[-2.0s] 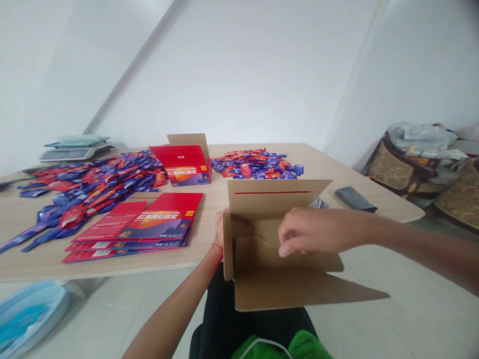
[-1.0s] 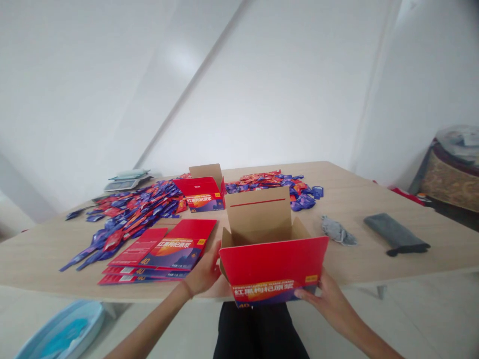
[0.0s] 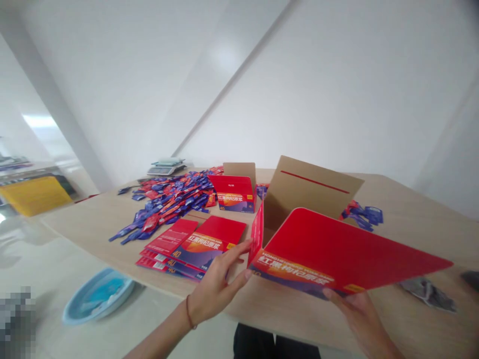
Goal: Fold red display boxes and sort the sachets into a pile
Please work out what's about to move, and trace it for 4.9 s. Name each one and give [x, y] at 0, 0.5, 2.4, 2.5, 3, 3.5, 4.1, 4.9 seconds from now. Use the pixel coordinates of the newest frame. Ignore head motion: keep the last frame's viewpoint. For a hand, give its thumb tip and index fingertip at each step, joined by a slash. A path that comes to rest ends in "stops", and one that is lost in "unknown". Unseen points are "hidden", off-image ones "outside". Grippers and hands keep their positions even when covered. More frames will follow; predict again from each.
open red display box: [314, 244] [339, 250] [228, 197] [233, 194] [243, 191] [233, 191] [227, 191] [224, 192]
left hand: [249, 275]/[250, 244] [219, 222]/[220, 212] [215, 215]/[214, 208] [218, 210]/[215, 204] unknown
right hand: [322, 287]/[319, 265] [346, 296]/[335, 278] [235, 219]/[249, 201] [235, 216]/[249, 201] [274, 234]/[270, 226] [291, 233]/[301, 245] stops

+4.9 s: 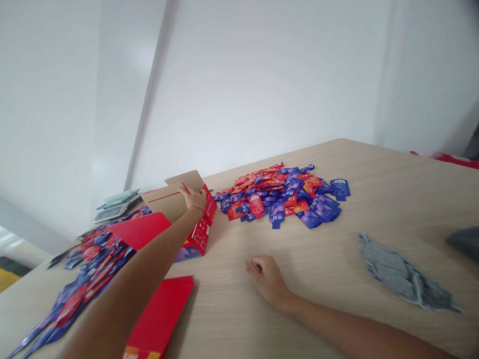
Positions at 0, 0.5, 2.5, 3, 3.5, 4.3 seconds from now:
open red display box: [171, 223] [167, 233] stops
left hand: [207, 196]/[202, 193] [157, 239]/[132, 210] unknown

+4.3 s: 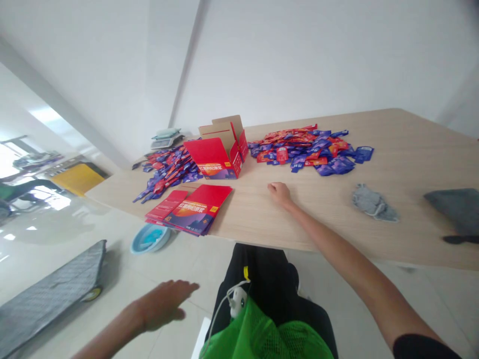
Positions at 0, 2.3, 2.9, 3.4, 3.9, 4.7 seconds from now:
left hand: [187, 324]/[198, 295] [237, 260]/[249, 252] [253, 216]/[256, 202] [254, 218]/[256, 203] [232, 209]/[238, 198] [255, 218]/[258, 205]

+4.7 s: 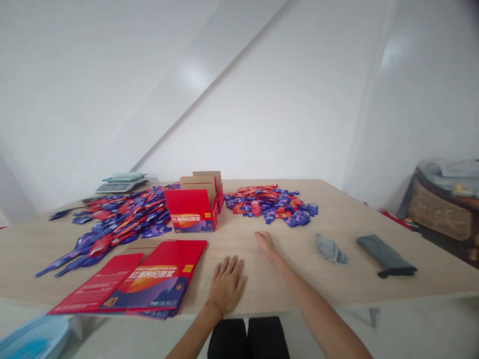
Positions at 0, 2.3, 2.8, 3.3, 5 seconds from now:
left hand: [242, 278]/[244, 261] [322, 302]/[319, 277] [319, 295]/[323, 278] [322, 300]/[321, 275] [251, 202]/[248, 206]

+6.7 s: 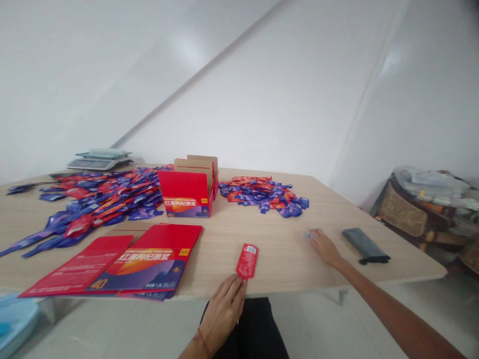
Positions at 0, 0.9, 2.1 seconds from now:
red sachet: [247, 261] [245, 272] [248, 263]
crumpled grey cloth: [311, 236] [243, 255] [252, 244]
right hand: [312, 238]/[308, 233] [249, 261]/[241, 260] [256, 248]/[252, 247]

